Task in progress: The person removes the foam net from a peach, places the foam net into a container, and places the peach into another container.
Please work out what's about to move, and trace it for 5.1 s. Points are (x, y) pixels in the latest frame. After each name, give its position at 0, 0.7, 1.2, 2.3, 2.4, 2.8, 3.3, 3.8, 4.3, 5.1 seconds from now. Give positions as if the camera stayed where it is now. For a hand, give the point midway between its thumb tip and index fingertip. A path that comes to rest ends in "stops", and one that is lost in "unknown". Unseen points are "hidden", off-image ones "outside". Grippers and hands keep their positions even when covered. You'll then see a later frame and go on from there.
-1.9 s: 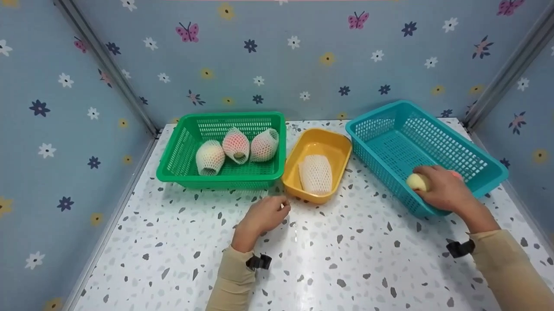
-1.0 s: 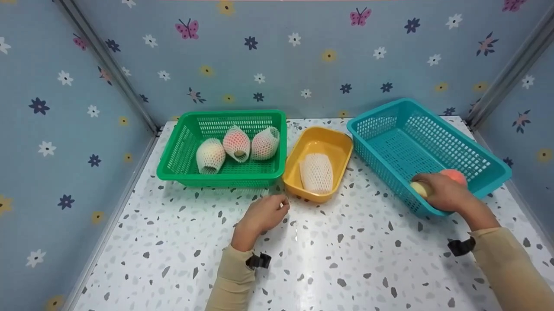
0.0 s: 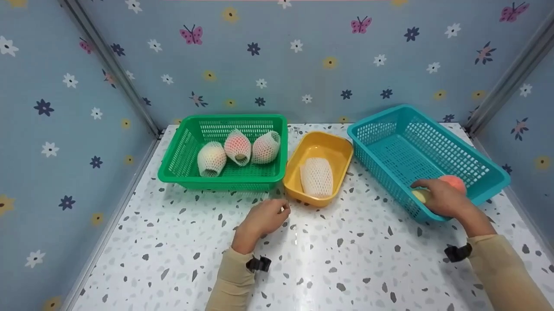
left hand: (284, 208) (284, 208) (285, 209) (284, 197) (280, 192) (258, 158) (255, 137) (264, 132) (269, 133) (265, 142)
right hand: (409, 189) (408, 187) (414, 175) (383, 202) (380, 204) (377, 213) (368, 221) (365, 227) (365, 231) (364, 234)

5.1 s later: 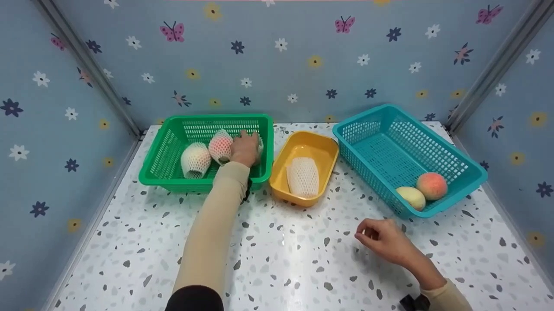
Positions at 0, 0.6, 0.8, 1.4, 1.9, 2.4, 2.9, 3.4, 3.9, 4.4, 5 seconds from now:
red and yellow peach: (256, 149) (256, 142) (254, 142) (273, 175) (289, 201) (303, 215) (313, 220) (314, 221) (312, 221) (312, 221) (314, 226)
white foam net: (258, 147) (258, 140) (256, 141) (275, 175) (291, 201) (304, 215) (315, 220) (316, 221) (314, 221) (313, 219) (315, 224)
left hand: (250, 142) (254, 137) (251, 136) (270, 170) (286, 196) (299, 211) (311, 217) (311, 216) (309, 216) (310, 210) (311, 205)

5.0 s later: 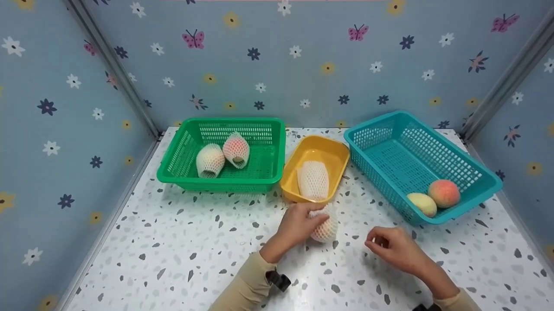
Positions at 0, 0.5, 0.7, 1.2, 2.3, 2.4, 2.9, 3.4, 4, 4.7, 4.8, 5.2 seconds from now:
left hand: (321, 207) (324, 204) (324, 206) (325, 211) (297, 189) (291, 184) (278, 178) (277, 181) stops
right hand: (359, 240) (360, 241) (359, 241) (360, 242) (339, 202) (335, 201) (319, 203) (319, 211) (320, 208) (323, 205) stops

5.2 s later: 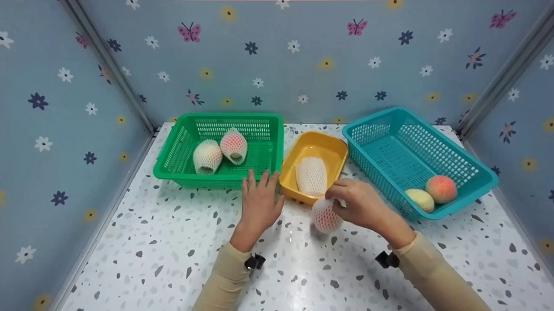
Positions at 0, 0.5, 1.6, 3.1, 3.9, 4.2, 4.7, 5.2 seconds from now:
white foam net: (327, 216) (327, 213) (327, 208) (331, 171) (329, 165) (329, 165) (325, 161) (326, 147)
right hand: (322, 198) (325, 196) (330, 189) (344, 164) (340, 155) (339, 154) (335, 149) (335, 140)

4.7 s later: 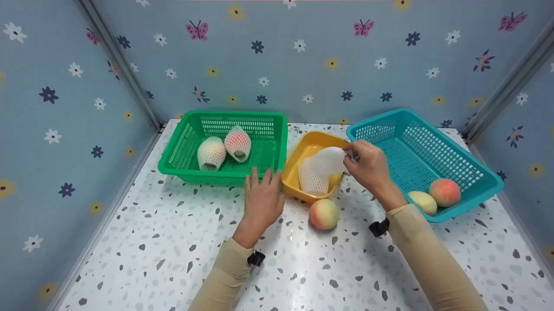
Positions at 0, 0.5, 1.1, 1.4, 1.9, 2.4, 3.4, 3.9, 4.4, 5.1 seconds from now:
white foam net: (328, 161) (329, 147) (331, 140) (327, 145) (324, 155) (324, 158) stops
right hand: (338, 149) (338, 140) (334, 137) (330, 143) (321, 154) (317, 163) (313, 172) (316, 165) (322, 171) (313, 207)

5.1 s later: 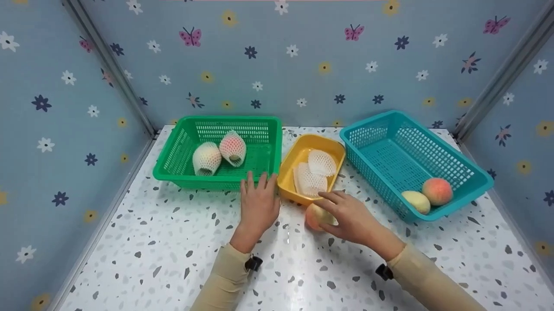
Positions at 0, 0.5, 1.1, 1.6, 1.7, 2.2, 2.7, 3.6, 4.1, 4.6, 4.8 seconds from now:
red and yellow peach: (319, 217) (318, 217) (318, 216) (320, 216) (322, 217) (345, 214) (379, 198) (400, 170) (401, 170) (398, 173) (397, 174)
right hand: (309, 209) (309, 219) (308, 216) (311, 218) (313, 219) (334, 215) (369, 197) (390, 169) (390, 167) (387, 169) (386, 170)

